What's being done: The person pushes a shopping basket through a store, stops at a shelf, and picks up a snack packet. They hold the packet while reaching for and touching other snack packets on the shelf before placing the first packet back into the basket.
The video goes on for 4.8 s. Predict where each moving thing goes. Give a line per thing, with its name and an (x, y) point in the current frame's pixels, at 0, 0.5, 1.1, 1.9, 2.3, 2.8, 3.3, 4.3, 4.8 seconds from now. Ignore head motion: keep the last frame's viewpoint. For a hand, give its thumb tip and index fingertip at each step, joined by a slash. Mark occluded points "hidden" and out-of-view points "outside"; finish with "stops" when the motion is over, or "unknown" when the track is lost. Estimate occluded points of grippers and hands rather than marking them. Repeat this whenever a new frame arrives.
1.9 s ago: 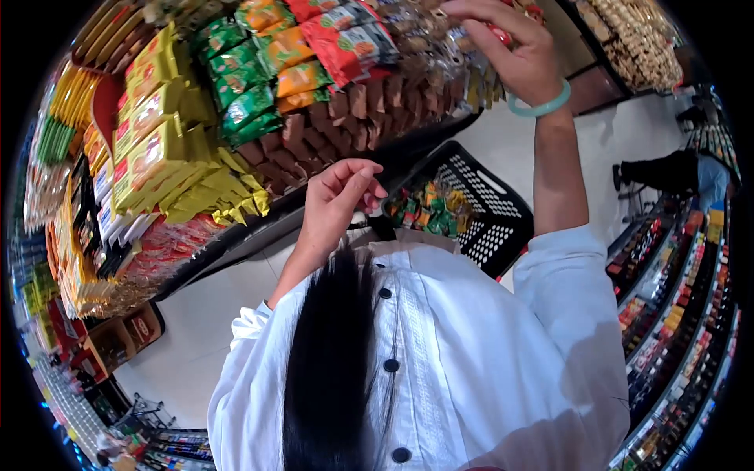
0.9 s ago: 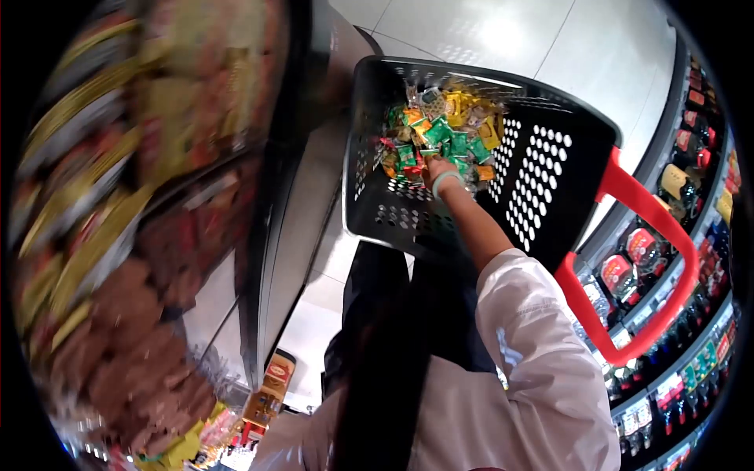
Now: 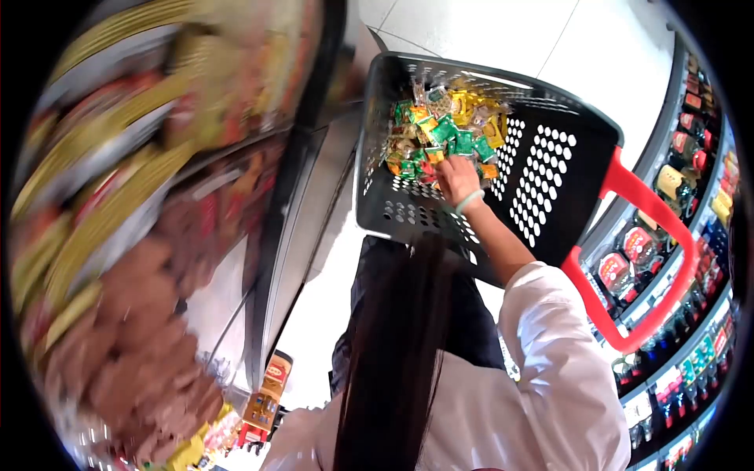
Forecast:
red and grey snack packet: (438, 181) (393, 335) (324, 342) (255, 382) (234, 397) (195, 417) (181, 436) (31, 298) (30, 309)
left hand: (404, 303)/(411, 301) (364, 345)/(401, 341) outside outside outside outside outside outside outside
right hand: (441, 177)/(438, 167) (412, 398)/(398, 408) outside/(317, 460) outside outside unknown

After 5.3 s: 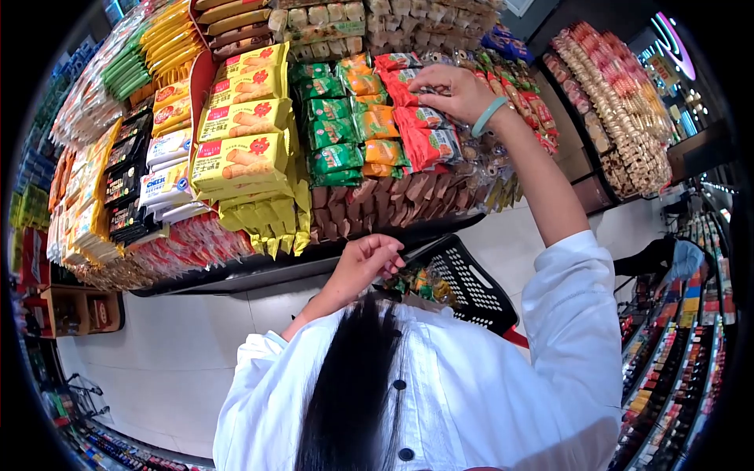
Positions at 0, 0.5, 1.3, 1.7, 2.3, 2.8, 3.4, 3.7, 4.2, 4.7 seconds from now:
red and grey snack packet: hidden hidden hidden hidden hidden (448, 293) (446, 272) (443, 259) (436, 231) (426, 63)
left hand: (392, 246)/(401, 249) (407, 270)/(410, 274) (393, 335)/(392, 339) (362, 342)/(360, 347) (382, 334)/(381, 340) (426, 312)/(425, 312) (454, 274)/(455, 274) (453, 264)/(448, 255) (441, 244)/(431, 202) (407, 250)/(413, 243)
right hand: (423, 98)/(416, 88) (537, 223)/(531, 218) (421, 314)/(420, 312) (403, 296)/(402, 294) (412, 303)/(412, 303) (458, 291)/(454, 289) (455, 274)/(453, 278) (461, 264)/(459, 257) (456, 230)/(446, 215) (442, 57)/(441, 58)

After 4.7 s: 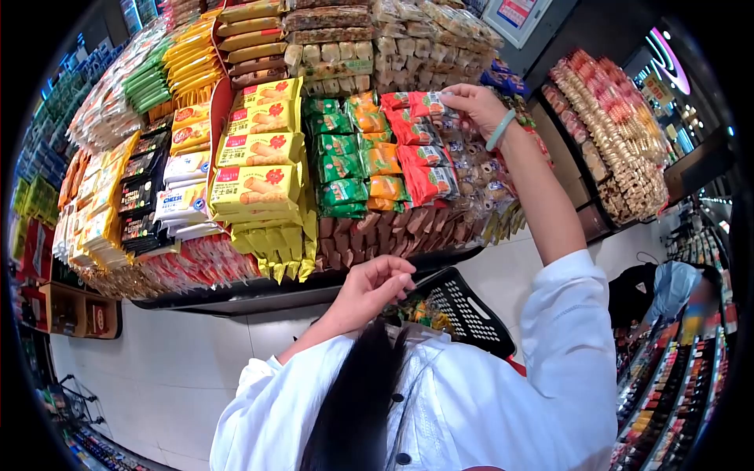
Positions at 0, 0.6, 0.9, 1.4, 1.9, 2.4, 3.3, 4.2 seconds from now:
red and grey snack packet: (428, 104) (414, 111) (410, 113) stops
left hand: (407, 278)/(412, 272) (396, 275)/(402, 272) (397, 277)/(402, 274) (397, 281)/(402, 280) (414, 296)/(415, 296) (427, 337)/(427, 339) (367, 369)/(365, 373) (440, 328)/(434, 325)
right hand: (442, 98)/(441, 98) (422, 108)/(425, 108) (424, 111)/(429, 103) (422, 113)/(424, 110) (543, 207)/(536, 203) (459, 344)/(456, 345) (393, 338)/(393, 334) (444, 330)/(441, 323)

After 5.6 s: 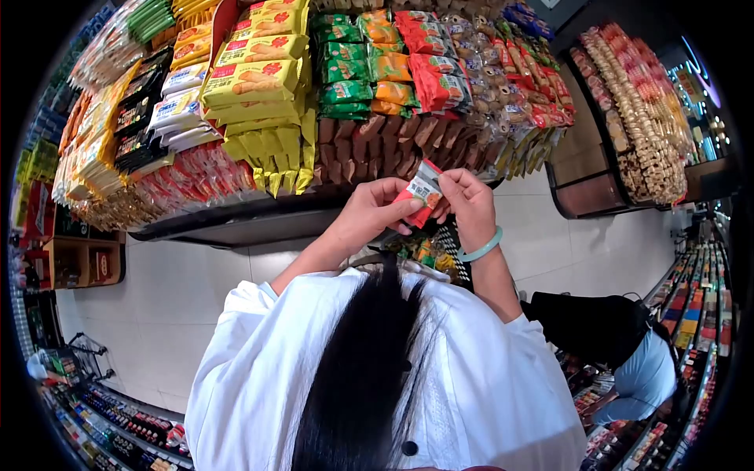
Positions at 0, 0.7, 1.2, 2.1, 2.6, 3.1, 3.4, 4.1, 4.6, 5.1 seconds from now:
red and grey snack packet: (422, 193) (419, 183) (417, 158) (445, 84) (445, 84) (443, 87) (444, 89) (440, 83) stops
left hand: (419, 202)/(420, 197) (411, 180)/(415, 183) (402, 141)/(411, 156) (411, 156)/(413, 155) (420, 136)/(428, 108) (429, 117)/(444, 78) (431, 114)/(450, 78) (425, 181)/(446, 163) (412, 282)/(416, 276) (387, 297)/(386, 296)
right hand: (444, 177)/(436, 182) (433, 204)/(431, 151) (433, 172)/(418, 132) (462, 94)/(460, 65) (477, 95)/(472, 71) (468, 91)/(458, 75) (469, 94)/(459, 77) (548, 160)/(545, 150) (447, 286)/(445, 287) (421, 285)/(421, 284)

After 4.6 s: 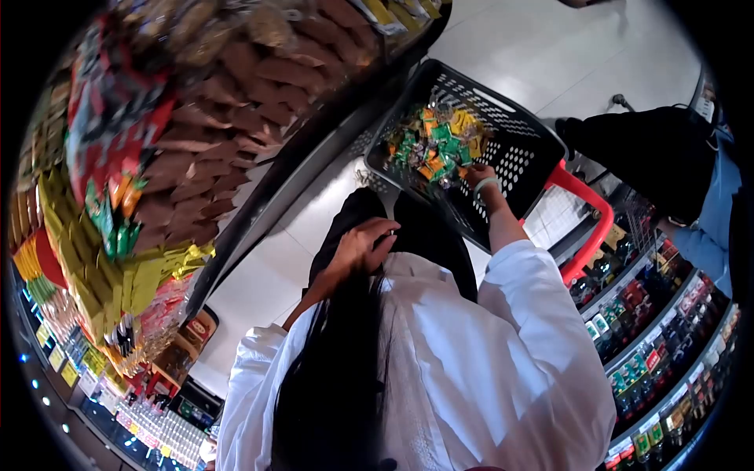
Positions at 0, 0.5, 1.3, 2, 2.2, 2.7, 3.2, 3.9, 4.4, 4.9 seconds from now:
red and grey snack packet: hidden hidden hidden (453, 152) (456, 150) (395, 179) (340, 188) (233, 347) (202, 355) (155, 343)
left hand: (390, 239)/(394, 227) (392, 238)/(392, 235) (379, 242)/(380, 240) (393, 239)/(396, 239) (392, 236)/(395, 236) (396, 186)/(404, 185) (347, 205)/(357, 192) (248, 354)/(235, 348) (203, 359)/(156, 327) (155, 348)/(166, 314)
right hand: (467, 166)/(467, 166) (440, 173)/(441, 170) (424, 153)/(425, 155) (453, 156)/(456, 158) (458, 156)/(458, 157) (403, 200)/(398, 199) (353, 192)/(346, 172) (220, 313)/(227, 300) (195, 319)/(185, 274) (148, 325)/(129, 268)

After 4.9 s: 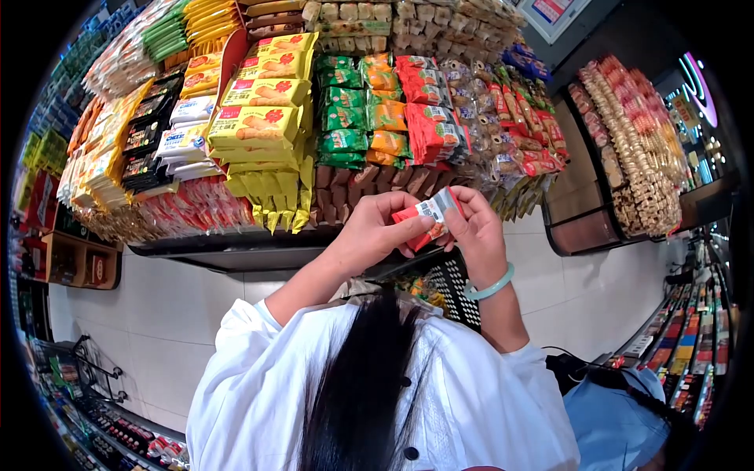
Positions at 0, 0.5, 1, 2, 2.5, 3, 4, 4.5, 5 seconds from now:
black shopping basket with red handle: (443, 286) (443, 286) (443, 286) (443, 286) (443, 286) (443, 286) (441, 314) (439, 312) (431, 319)
red and grey snack packet: (425, 219) (445, 115) (429, 100) (435, 104) (435, 104) hidden hidden hidden hidden
left hand: (431, 220)/(427, 219) (437, 113)/(431, 97) (419, 97)/(408, 83) (409, 106)/(400, 93) (407, 119)/(405, 97) (415, 289)/(415, 289) (395, 320)/(396, 323) (361, 329)/(362, 331) (331, 357)/(333, 359)
right hand: (445, 213)/(444, 194) (470, 113)/(462, 106) (454, 95)/(452, 95) (463, 100)/(462, 97) (531, 137)/(522, 128) (499, 302)/(494, 301) (413, 349)/(413, 352) (402, 344)/(401, 348) (399, 323)/(406, 327)

